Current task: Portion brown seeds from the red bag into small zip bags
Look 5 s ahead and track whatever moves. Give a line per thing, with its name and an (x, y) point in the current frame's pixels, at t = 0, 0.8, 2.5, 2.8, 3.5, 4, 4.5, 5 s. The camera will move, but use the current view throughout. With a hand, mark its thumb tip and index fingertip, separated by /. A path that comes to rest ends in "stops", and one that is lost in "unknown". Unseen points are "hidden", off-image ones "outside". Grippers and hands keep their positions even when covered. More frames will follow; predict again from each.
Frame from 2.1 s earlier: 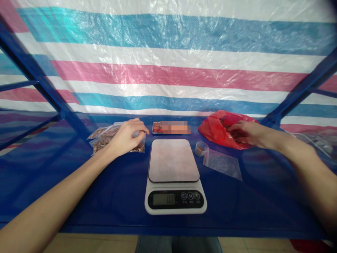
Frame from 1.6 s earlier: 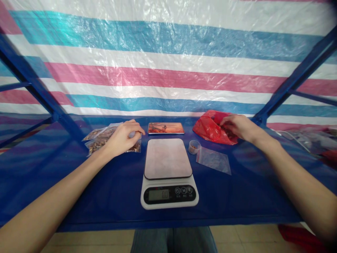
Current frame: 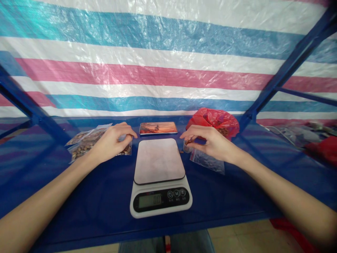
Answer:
right hand: (186, 145)/(182, 140) (183, 152)/(183, 154) unknown

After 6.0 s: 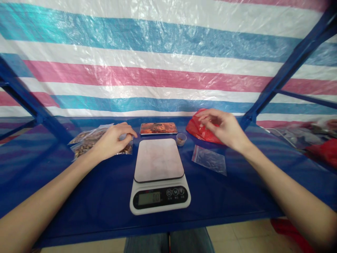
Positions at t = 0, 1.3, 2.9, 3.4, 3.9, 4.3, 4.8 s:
left hand: (132, 134)/(136, 140) (126, 132)/(134, 138) (153, 122)/(161, 106) unknown

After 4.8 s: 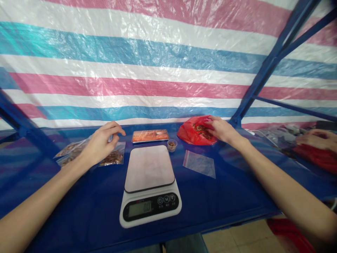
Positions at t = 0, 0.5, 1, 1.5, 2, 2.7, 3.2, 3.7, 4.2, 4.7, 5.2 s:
small clear plastic cup: (172, 145) (172, 145) (172, 145) (172, 145) (172, 145) (172, 145) (172, 145) (172, 145) (174, 150) (173, 150) (175, 155)
left hand: (117, 136)/(125, 137) (114, 135)/(122, 138) (116, 134)/(123, 139) (113, 132)/(120, 135) (116, 135)/(122, 139) (119, 137)/(124, 141) (121, 138)/(126, 142) (122, 139)/(126, 144) stops
right hand: (209, 129)/(203, 127) (201, 127)/(199, 131) (196, 128)/(192, 128) (198, 128)/(194, 125) (200, 127)/(196, 128) (171, 141)/(168, 137) (169, 142)/(166, 133) (174, 134)/(168, 135) (174, 140)/(169, 141) (173, 144)/(169, 147) (173, 149)/(171, 150)

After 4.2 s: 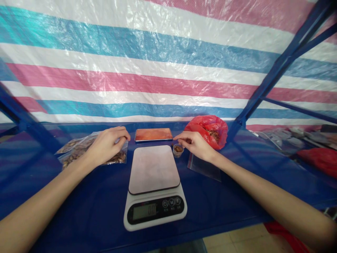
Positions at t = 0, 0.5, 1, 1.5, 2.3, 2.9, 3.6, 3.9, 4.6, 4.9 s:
small clear plastic cup: (178, 150) (177, 150) (179, 156) (182, 158) stops
right hand: (178, 140)/(173, 140) (177, 144)/(173, 147) (177, 149)/(175, 150) (183, 147)/(179, 143) (215, 135)/(211, 136) (184, 149)/(181, 147) (181, 154)/(175, 152) (181, 158)/(176, 156) (184, 152)/(180, 154) (182, 160)/(179, 157)

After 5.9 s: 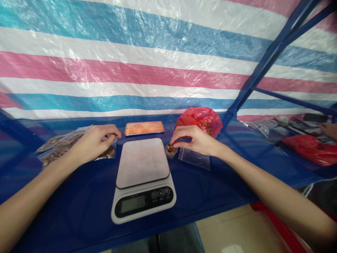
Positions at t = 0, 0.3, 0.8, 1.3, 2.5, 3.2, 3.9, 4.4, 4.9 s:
right hand: (174, 146)/(172, 146) (175, 144)/(171, 143) (176, 142)/(175, 143) (175, 152)/(176, 151) (170, 145)/(166, 145) (167, 144)/(169, 146) (170, 149)/(171, 149) (175, 141)/(171, 146) (181, 141)/(174, 152)

